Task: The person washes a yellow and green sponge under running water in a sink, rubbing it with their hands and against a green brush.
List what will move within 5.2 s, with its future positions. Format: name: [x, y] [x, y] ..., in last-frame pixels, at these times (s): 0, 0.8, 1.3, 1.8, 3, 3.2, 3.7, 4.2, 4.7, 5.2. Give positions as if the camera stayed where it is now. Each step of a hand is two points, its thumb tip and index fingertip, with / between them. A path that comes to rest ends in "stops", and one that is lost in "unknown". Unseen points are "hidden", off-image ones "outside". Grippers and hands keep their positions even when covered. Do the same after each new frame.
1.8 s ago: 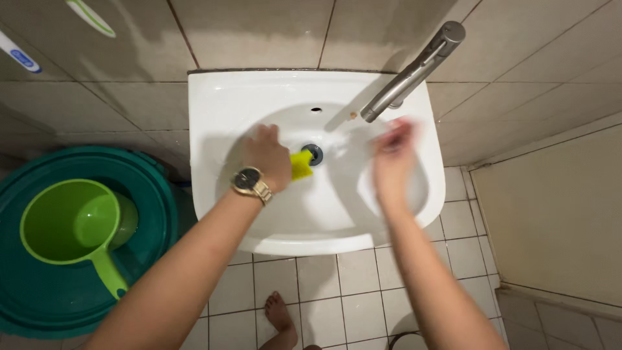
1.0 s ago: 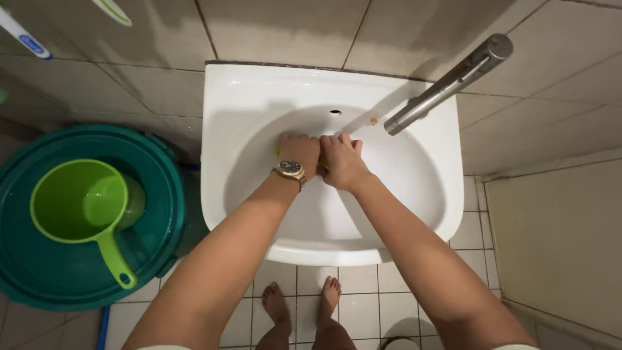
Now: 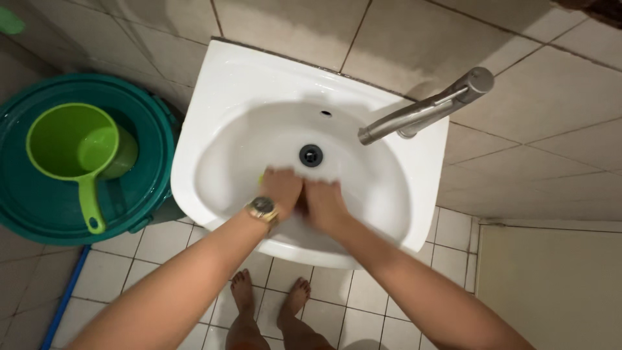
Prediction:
yellow-green scrub brush: [299, 191] [300, 199] [302, 191] [300, 206] [306, 191] [308, 189] [290, 198] [322, 224] [274, 203] [299, 212]
left hand: [292, 194]/[293, 189] [291, 203]/[290, 189] [299, 204]/[296, 194] [291, 211]/[291, 199] [291, 203]/[302, 191] [293, 199]/[303, 189] [278, 206]/[285, 193] [311, 242]/[312, 230] [262, 223]/[265, 210] [290, 226]/[289, 215]
right hand: [298, 209]/[300, 189] [299, 212]/[301, 195] [306, 215]/[306, 198] [302, 222]/[301, 205] [306, 214]/[311, 190] [304, 207]/[311, 188] [283, 211]/[294, 192] [312, 235]/[318, 222] [263, 217]/[275, 205] [289, 225]/[299, 209]

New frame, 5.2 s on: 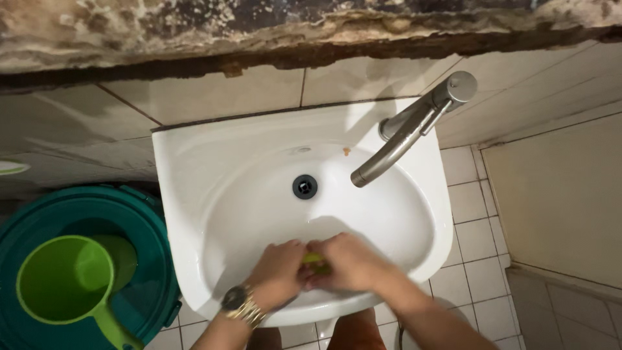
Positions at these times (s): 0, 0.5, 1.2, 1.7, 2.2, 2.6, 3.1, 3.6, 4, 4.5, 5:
yellow-green scrub brush: [313, 261] [318, 258] [319, 225] [312, 218] [310, 217] [293, 271] [301, 263] [309, 250] [336, 235] [311, 234] [297, 241]
left hand: [310, 277]/[303, 265] [310, 272]/[307, 266] [313, 239]/[310, 219] [303, 222]/[306, 212] [303, 224]/[305, 207] [292, 283]/[289, 262] [304, 288]/[293, 260] [301, 271]/[306, 239] [326, 245]/[324, 219] [303, 246]/[296, 232] [290, 247]/[289, 233]
right hand: [309, 286]/[312, 260] [315, 287]/[312, 266] [309, 244]/[316, 225] [305, 233]/[309, 214] [303, 231]/[307, 213] [294, 299]/[293, 269] [305, 292]/[301, 270] [297, 285]/[298, 249] [322, 261]/[328, 225] [300, 260]/[302, 226] [301, 263]/[298, 224]

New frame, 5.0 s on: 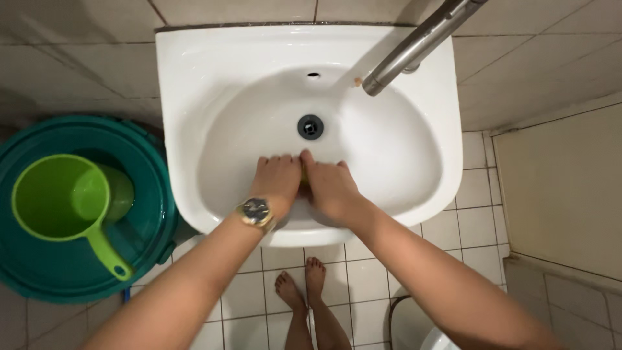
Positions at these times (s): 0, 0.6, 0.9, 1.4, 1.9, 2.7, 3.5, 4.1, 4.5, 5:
yellow-green scrub brush: [303, 174] [308, 150] [316, 189] [310, 190] [323, 193] hidden [313, 155] [320, 166] [315, 127] [343, 164]
left hand: [295, 183]/[296, 169] [301, 163]/[303, 149] [302, 197]/[303, 187] [296, 197]/[297, 188] [304, 204]/[308, 194] [325, 146]/[332, 141] [313, 170]/[305, 157] [313, 177]/[307, 160] [307, 139]/[300, 129] [333, 182]/[340, 152]
right hand: [306, 193]/[305, 155] [309, 171]/[313, 135] [312, 206]/[315, 171] [311, 206]/[314, 170] [326, 213]/[328, 178] [340, 161]/[343, 128] [316, 171]/[319, 126] [321, 183]/[321, 146] [315, 151]/[317, 108] [340, 186]/[338, 165]

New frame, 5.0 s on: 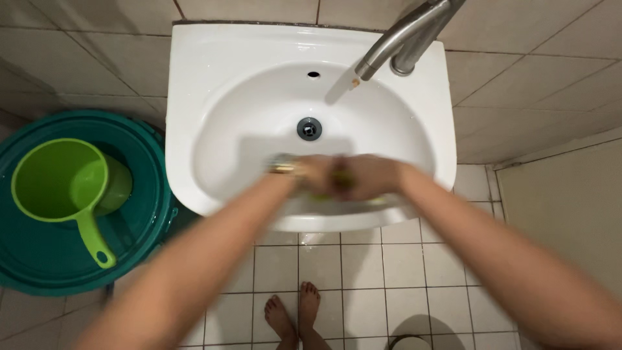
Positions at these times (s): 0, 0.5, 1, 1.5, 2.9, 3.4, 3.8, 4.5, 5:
yellow-green scrub brush: [341, 182] [275, 183] [290, 189] [337, 179] [305, 182] [303, 197] [279, 161] [264, 46] [266, 39]
left hand: [331, 199]/[339, 172] [284, 202]/[277, 191] [293, 208]/[287, 195] [329, 196]/[325, 186] [304, 198]/[304, 184] [287, 208]/[285, 200] [252, 171]/[265, 148] [270, 65]/[274, 34] [265, 61]/[274, 36]
right hand: [338, 202]/[336, 182] [278, 203]/[284, 153] [297, 214]/[301, 171] [333, 201]/[338, 155] [301, 198]/[311, 157] [303, 217]/[304, 183] [277, 174]/[271, 139] [270, 13]/[280, 34] [269, 26]/[280, 48]

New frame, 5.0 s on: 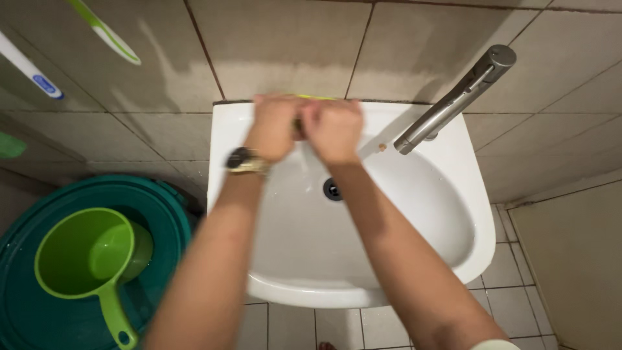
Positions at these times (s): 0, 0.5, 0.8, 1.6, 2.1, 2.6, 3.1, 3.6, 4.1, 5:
yellow-green scrub brush: [303, 113] [294, 115] [279, 109] [246, 129] [256, 128] [258, 135] [258, 125] [260, 124] [262, 115] [300, 106]
left hand: [301, 130]/[310, 111] [298, 128]/[307, 115] [282, 122]/[287, 110] [255, 150]/[260, 132] [267, 143]/[265, 126] [270, 140]/[264, 136] [268, 140]/[270, 125] [270, 136]/[269, 123] [264, 132]/[272, 120] [290, 129]/[303, 114]
right hand: [307, 102]/[315, 120] [305, 102]/[314, 120] [287, 97]/[293, 113] [258, 113]/[272, 133] [266, 98]/[279, 121] [270, 107]/[282, 130] [273, 99]/[283, 122] [269, 98]/[282, 119] [271, 100]/[284, 124] [303, 103]/[311, 120]

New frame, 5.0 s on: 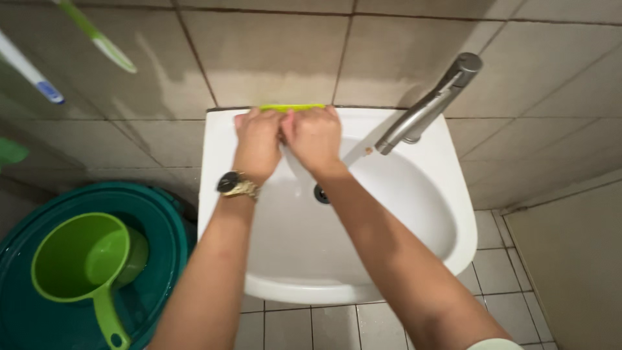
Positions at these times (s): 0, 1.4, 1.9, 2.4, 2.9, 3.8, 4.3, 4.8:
yellow-green scrub brush: [287, 117] [317, 119] [329, 125] [269, 131] [353, 131] [447, 137] [446, 129] [443, 134]
left hand: [278, 139]/[290, 125] [314, 127]/[314, 131] [316, 142]/[328, 138] [277, 138]/[276, 146] [355, 138]/[353, 142] [475, 134]/[459, 128] [459, 117]/[443, 112] [471, 118]/[438, 115]
right hand: [288, 114]/[297, 130] [319, 114]/[326, 132] [335, 121]/[335, 144] [278, 120]/[288, 140] [360, 125]/[360, 147] [482, 125]/[473, 146] [471, 106]/[468, 128] [471, 115]/[465, 137]

